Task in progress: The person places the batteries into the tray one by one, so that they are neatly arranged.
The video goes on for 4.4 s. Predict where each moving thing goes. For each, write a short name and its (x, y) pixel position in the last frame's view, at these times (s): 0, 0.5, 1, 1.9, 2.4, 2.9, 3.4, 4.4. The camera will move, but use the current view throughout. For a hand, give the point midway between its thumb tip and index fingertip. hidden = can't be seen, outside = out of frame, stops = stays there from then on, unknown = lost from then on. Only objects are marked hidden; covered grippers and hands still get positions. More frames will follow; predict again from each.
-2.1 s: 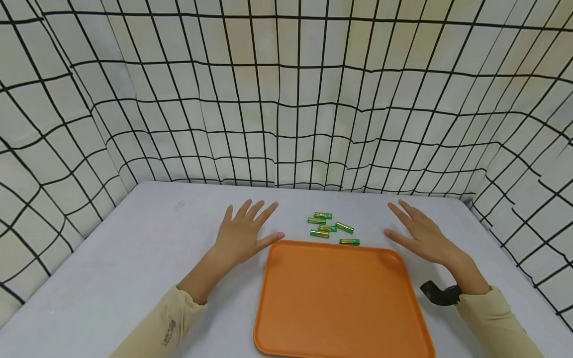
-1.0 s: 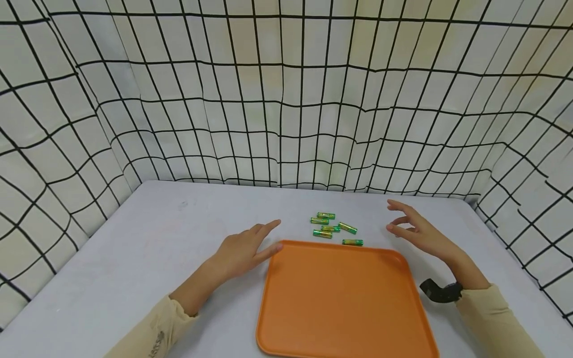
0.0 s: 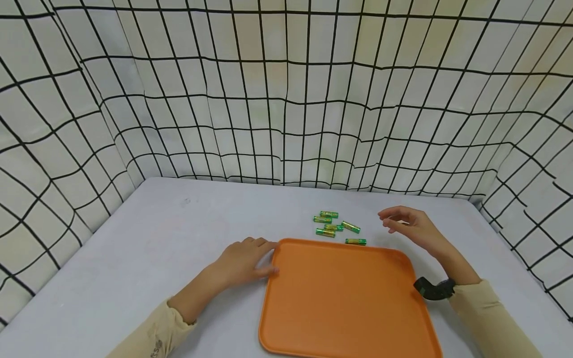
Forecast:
right hand: (369, 219) (365, 224) (361, 228) (353, 235) (351, 237) stops

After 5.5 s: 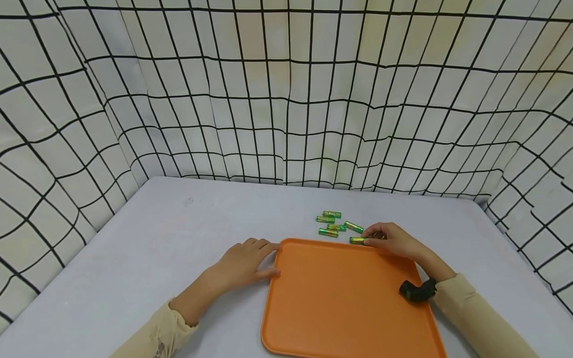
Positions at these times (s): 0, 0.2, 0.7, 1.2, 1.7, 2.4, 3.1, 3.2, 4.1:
green and gold battery: (359, 241) (360, 241) (361, 239) (362, 240) (362, 240) (361, 238) (358, 243) (358, 243) (355, 252)
right hand: (352, 239) (353, 239) (354, 238) (354, 238) (355, 239) (355, 238) (351, 242) (351, 243) (349, 251)

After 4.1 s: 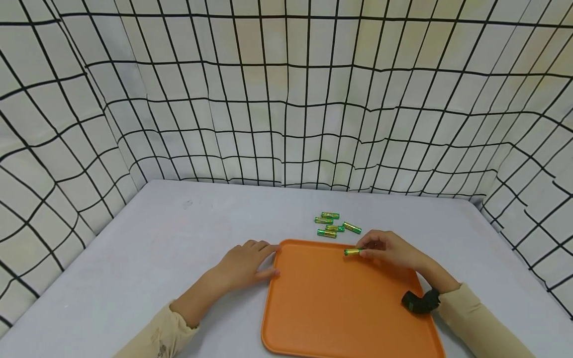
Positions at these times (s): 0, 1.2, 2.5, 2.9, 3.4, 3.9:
green and gold battery: (354, 252) (352, 263) (353, 266) (355, 268) stops
right hand: (347, 251) (345, 260) (345, 263) (345, 261) (344, 256) (343, 245)

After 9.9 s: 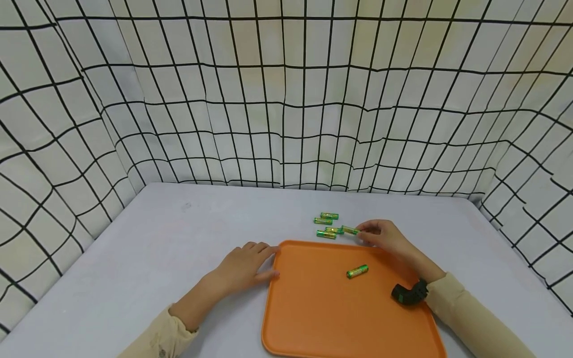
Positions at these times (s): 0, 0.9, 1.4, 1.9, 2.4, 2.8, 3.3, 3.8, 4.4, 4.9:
green and gold battery: (357, 271) (357, 271) (357, 271) (357, 271) (357, 271) (357, 271) (357, 271) (361, 276) (368, 288) (368, 288)
green and gold battery: (350, 231) (347, 235) (345, 239) (343, 244) (342, 250) (341, 253) (339, 258) (339, 261) stops
right hand: (345, 231) (343, 235) (342, 240) (340, 246) (337, 251) (336, 252) (335, 257) stops

